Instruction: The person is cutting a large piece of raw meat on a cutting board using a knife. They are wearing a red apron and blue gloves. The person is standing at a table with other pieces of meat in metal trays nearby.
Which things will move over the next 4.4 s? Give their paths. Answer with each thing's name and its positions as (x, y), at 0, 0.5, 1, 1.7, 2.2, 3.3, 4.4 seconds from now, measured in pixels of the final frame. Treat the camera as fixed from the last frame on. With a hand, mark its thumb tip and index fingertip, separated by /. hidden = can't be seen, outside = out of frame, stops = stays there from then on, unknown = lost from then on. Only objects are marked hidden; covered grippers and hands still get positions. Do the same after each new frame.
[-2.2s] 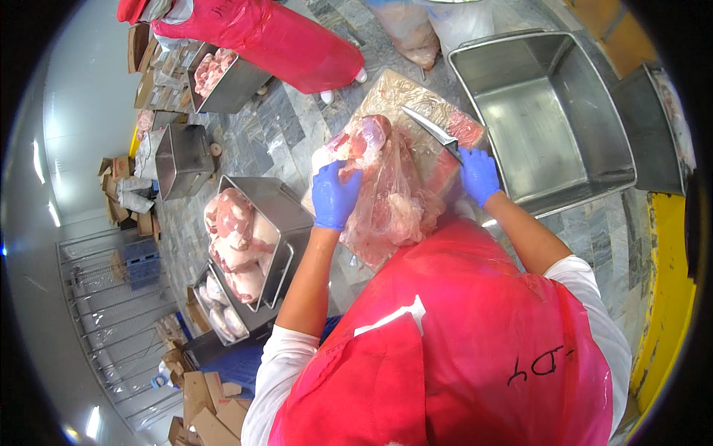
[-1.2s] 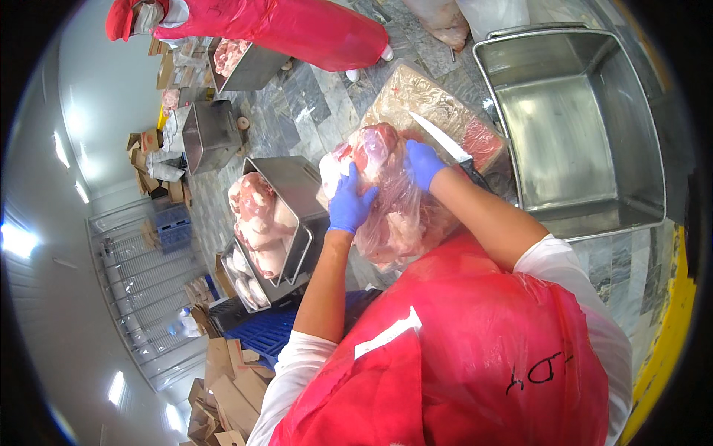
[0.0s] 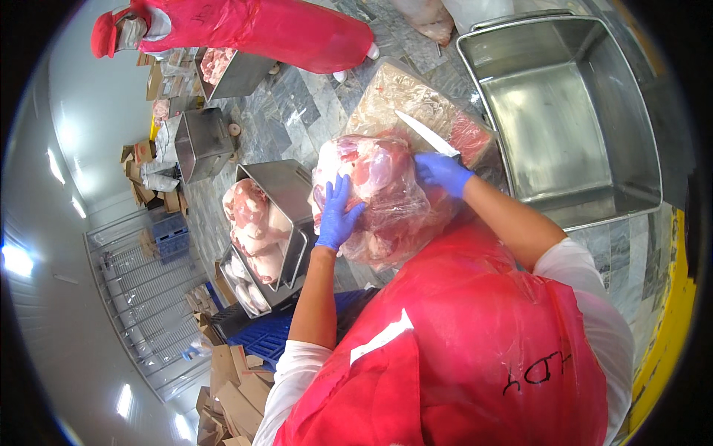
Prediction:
large piece of raw meat: (377, 192) (372, 192) (369, 195) (370, 185) (371, 195) (362, 198) (368, 195)
clear plastic bag: (401, 217) (394, 209) (409, 206) (405, 213) (409, 226) (409, 229) (392, 252)
left hand: (364, 206)/(346, 177) (359, 213)/(346, 186) (351, 218)/(345, 190) (362, 216)/(355, 186) (366, 223)/(362, 192) (421, 204)/(394, 153) (426, 188)/(385, 137)
right hand: (416, 161)/(415, 167) (400, 149)/(393, 151) (446, 186)/(444, 185) (413, 159)/(415, 162) (438, 184)/(437, 190) (450, 165)/(441, 164) (439, 181)/(433, 189)

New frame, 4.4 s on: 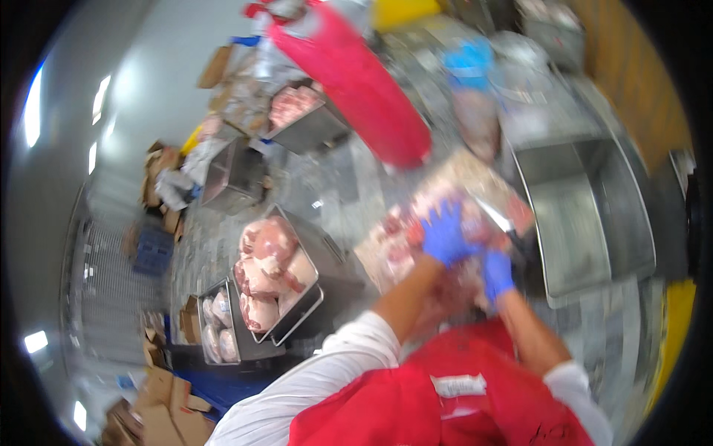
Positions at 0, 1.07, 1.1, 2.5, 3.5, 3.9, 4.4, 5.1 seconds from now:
large piece of raw meat: (429, 248) (437, 239) (437, 239) (437, 239) (436, 244) (436, 246) (436, 241) (442, 237)
black-handled knife: (501, 223) (501, 223) (501, 223) (501, 223) hidden hidden (505, 212) (517, 228)
clear plastic bag: (451, 295) (435, 292) (436, 297) (413, 279) (389, 283) stops
left hand: (481, 246)/(455, 199) (407, 265)/(402, 259) (407, 279)/(402, 273) (407, 279)/(405, 274) (413, 232)/(401, 216) (409, 236)/(409, 244) (398, 236)/(397, 247) (416, 248)/(398, 251)
right hand: (485, 250)/(480, 256) (473, 265)/(470, 267) (473, 266)/(470, 267) (440, 282)/(440, 269) (427, 239)/(425, 223) (429, 235)/(428, 226) (484, 215)/(490, 204) (524, 256)/(530, 243)

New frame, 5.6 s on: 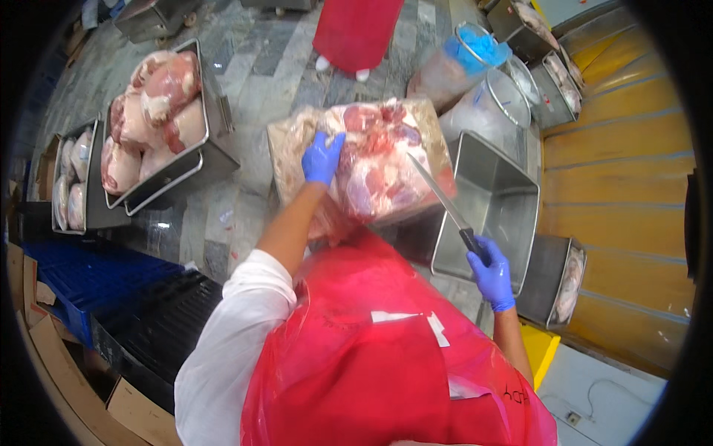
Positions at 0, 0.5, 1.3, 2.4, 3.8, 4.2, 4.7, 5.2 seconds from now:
black-handled knife: (451, 211) (420, 181) (421, 191) (421, 157) (405, 198) (424, 223) (425, 209) (434, 167)
left hand: (342, 139)/(327, 143) (344, 128)/(321, 118) (355, 115)/(342, 107) (345, 136)/(330, 138) (328, 134)/(323, 139) (325, 135)/(320, 142) (326, 136)/(322, 142) (330, 138)/(326, 143)
right hand: (470, 258)/(475, 243) (465, 217)/(458, 195) (453, 232)/(445, 204) (462, 174)/(454, 164) (415, 235)/(419, 215) (432, 261)/(440, 241) (441, 251)/(445, 230) (469, 193)/(458, 178)

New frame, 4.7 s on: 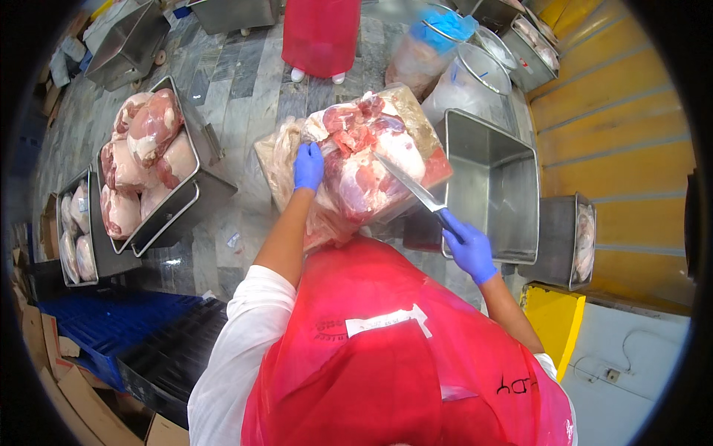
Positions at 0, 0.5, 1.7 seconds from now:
black-handled knife: (422, 195) (423, 153) (387, 175)
left hand: (313, 143)/(312, 149) (318, 144)/(316, 150) (309, 158)/(307, 164)
right hand: (446, 234)/(446, 212) (461, 171)/(447, 158) (400, 208)/(401, 187)

